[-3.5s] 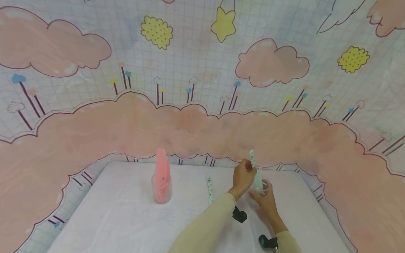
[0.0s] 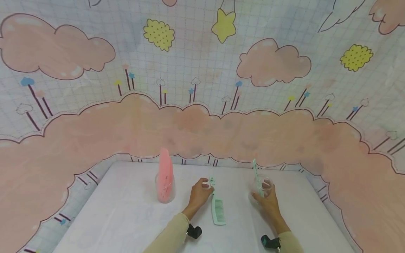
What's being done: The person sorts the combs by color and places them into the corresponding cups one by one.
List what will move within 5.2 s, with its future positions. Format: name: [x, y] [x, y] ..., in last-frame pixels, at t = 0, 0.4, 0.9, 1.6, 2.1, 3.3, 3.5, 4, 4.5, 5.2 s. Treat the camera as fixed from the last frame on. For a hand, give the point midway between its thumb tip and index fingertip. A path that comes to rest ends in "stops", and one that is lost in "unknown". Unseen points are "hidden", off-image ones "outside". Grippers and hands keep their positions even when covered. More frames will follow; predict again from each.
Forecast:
mint green comb with patterned handle: [216, 201] [216, 200] [216, 200] [211, 202] [211, 201] [218, 186] [221, 182] [232, 173] [242, 169] [252, 165]
left hand: [207, 185] [208, 187] [208, 188] [208, 191] [207, 191] [213, 175] [216, 171] [227, 163] [235, 161] [244, 158]

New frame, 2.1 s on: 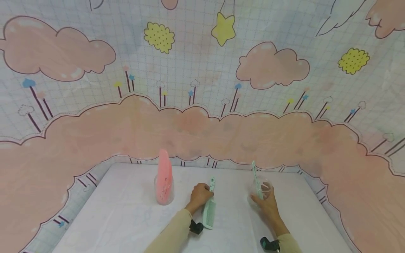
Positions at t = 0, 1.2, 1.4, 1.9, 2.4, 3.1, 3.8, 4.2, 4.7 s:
mint green comb with patterned handle: [210, 202] [217, 187] [220, 182] [231, 174] [241, 170] [251, 166] [257, 170] [257, 176] [257, 179]
left hand: [207, 193] [212, 176] [216, 172] [226, 165] [234, 163] [243, 160] [250, 163] [252, 169] [252, 175]

